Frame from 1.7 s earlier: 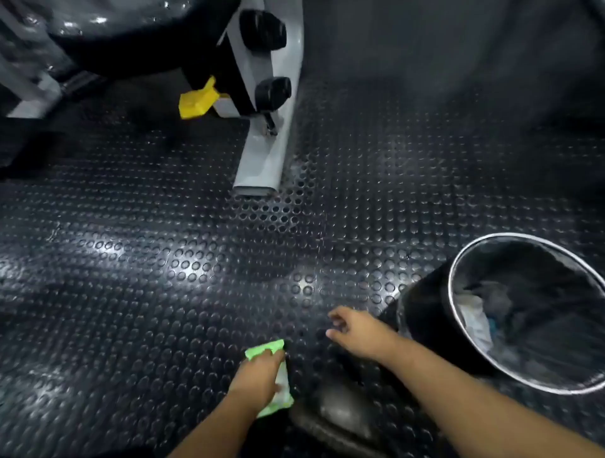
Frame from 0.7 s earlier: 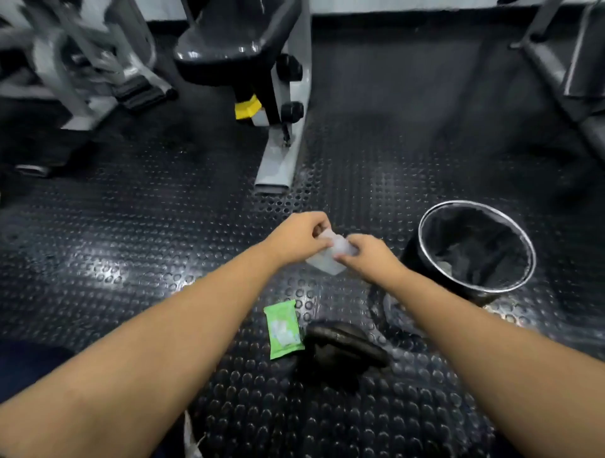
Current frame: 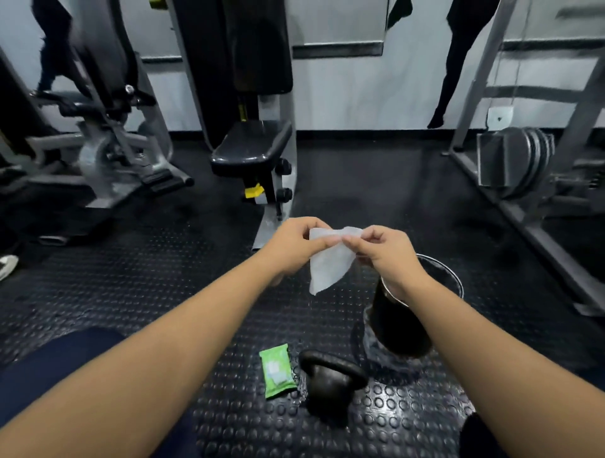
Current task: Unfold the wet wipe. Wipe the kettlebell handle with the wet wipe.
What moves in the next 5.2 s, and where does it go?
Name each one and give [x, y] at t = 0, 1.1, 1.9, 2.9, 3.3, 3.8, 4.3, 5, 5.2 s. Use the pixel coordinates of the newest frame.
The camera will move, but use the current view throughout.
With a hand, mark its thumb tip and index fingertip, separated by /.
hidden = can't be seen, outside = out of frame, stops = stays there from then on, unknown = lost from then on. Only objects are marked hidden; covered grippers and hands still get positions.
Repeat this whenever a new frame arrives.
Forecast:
white wet wipe: [330, 257] [337, 299] [367, 308] [384, 373] [383, 381] [366, 380] [365, 371] [363, 381] [364, 376]
left hand: [341, 237]/[334, 239] [322, 265]/[316, 269] [357, 300]/[353, 303] [336, 368]/[341, 358] [346, 367]/[351, 348] [345, 367]/[351, 347] [336, 365]/[343, 345] stops
right hand: [343, 239]/[353, 248] [366, 274]/[347, 286] [380, 287]/[369, 287] [388, 358]/[396, 364] [387, 362]/[390, 373] [377, 354]/[349, 368] [371, 336]/[352, 366] [355, 326]/[353, 357] [371, 342]/[346, 369]

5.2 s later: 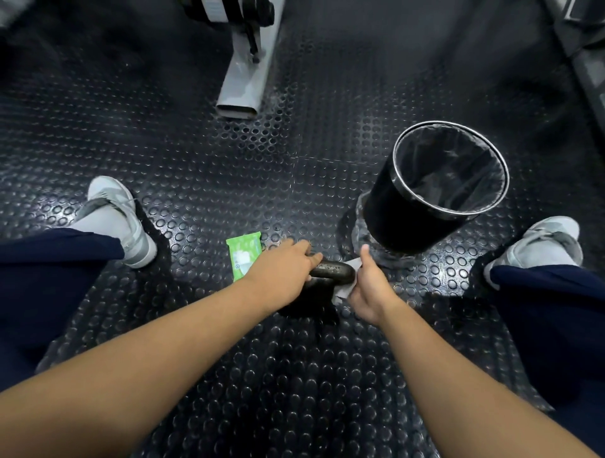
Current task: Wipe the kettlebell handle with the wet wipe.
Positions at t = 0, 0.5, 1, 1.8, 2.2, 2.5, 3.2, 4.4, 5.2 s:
white wet wipe: [347, 282] [344, 282] [346, 283] [351, 283] [343, 284] [345, 287] [339, 289] [337, 295] [340, 288]
left hand: [312, 268]/[325, 244] [309, 271]/[318, 258] [308, 273]/[317, 257] stops
right hand: [362, 245]/[326, 272] [341, 226]/[330, 263] [346, 233]/[341, 252] [349, 232]/[345, 253] [358, 250]/[338, 277] [353, 235]/[339, 256] [358, 231]/[338, 262] [362, 248]/[331, 275] [363, 237]/[342, 262]

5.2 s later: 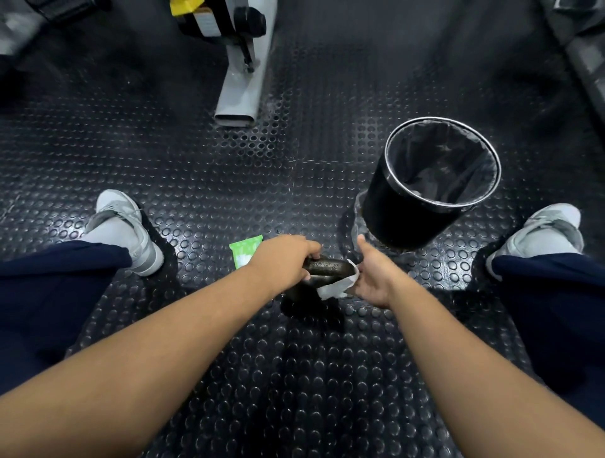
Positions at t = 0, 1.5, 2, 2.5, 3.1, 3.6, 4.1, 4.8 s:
white wet wipe: [340, 284] [359, 287] [349, 290] [352, 292] [350, 288] [354, 285] [358, 282] [351, 271]
right hand: [360, 233]/[341, 260] [334, 226]/[341, 253] [354, 228]/[343, 265] [324, 235]/[333, 271] [325, 235]/[338, 269] [319, 237]/[340, 260] [327, 230]/[344, 260] [326, 233]/[334, 266]

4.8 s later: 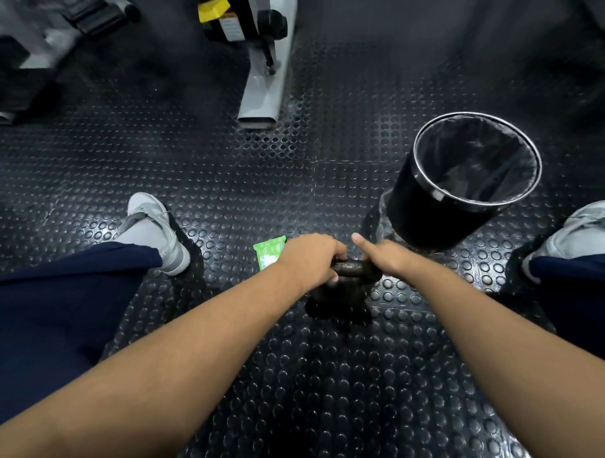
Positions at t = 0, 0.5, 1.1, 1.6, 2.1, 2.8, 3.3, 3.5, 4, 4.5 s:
white wet wipe: [379, 272] [373, 264] [375, 274] [359, 259] [359, 258] [371, 285] [365, 273] [362, 269] [356, 257] [355, 257]
right hand: [352, 234]/[360, 267] [352, 226]/[361, 260] [364, 229]/[378, 261] [356, 230]/[360, 281] [349, 234]/[361, 273] [353, 239]/[363, 277] [343, 236]/[361, 258] [355, 234]/[365, 273] [349, 233]/[357, 271] [349, 236]/[359, 265]

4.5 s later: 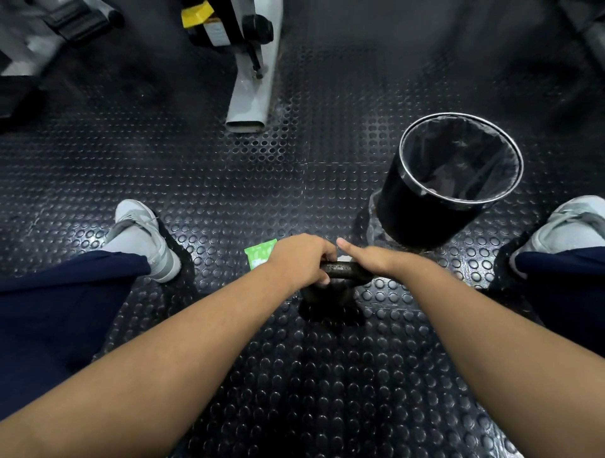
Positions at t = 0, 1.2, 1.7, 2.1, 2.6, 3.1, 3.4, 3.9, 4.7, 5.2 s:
white wet wipe: [345, 259] [360, 263] [359, 262] [349, 260] [354, 263] [359, 265] [355, 261] [357, 262] [360, 264] [363, 285]
right hand: [339, 238]/[349, 266] [330, 229]/[347, 255] [336, 228]/[354, 248] [339, 236]/[354, 273] [330, 233]/[350, 261] [334, 227]/[356, 248] [348, 238]/[353, 268] [331, 235]/[352, 253] [353, 233]/[347, 263] [395, 252]/[365, 270]

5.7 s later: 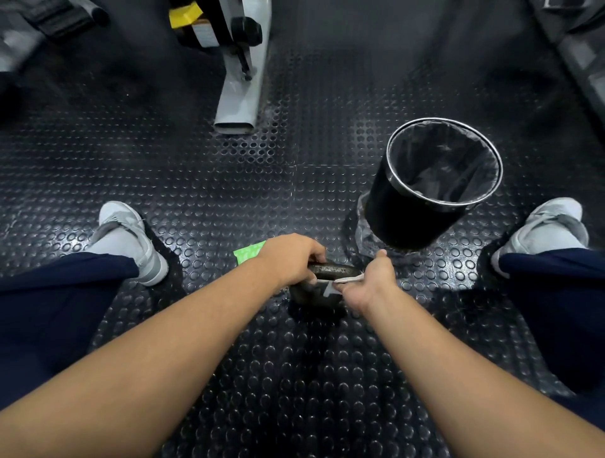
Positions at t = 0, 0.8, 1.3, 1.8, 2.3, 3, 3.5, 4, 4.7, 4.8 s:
white wet wipe: [341, 284] [340, 282] [341, 288] [338, 292] [335, 287] [341, 285] [353, 280] [351, 283] [350, 283] [354, 278]
right hand: [376, 246]/[353, 261] [372, 236]/[345, 252] [375, 242]/[345, 260] [369, 244]/[340, 262] [370, 239]/[345, 260] [382, 243]/[346, 260] [379, 234]/[346, 257] [379, 243]/[347, 258] [379, 239]/[346, 257] [381, 238]/[349, 256]

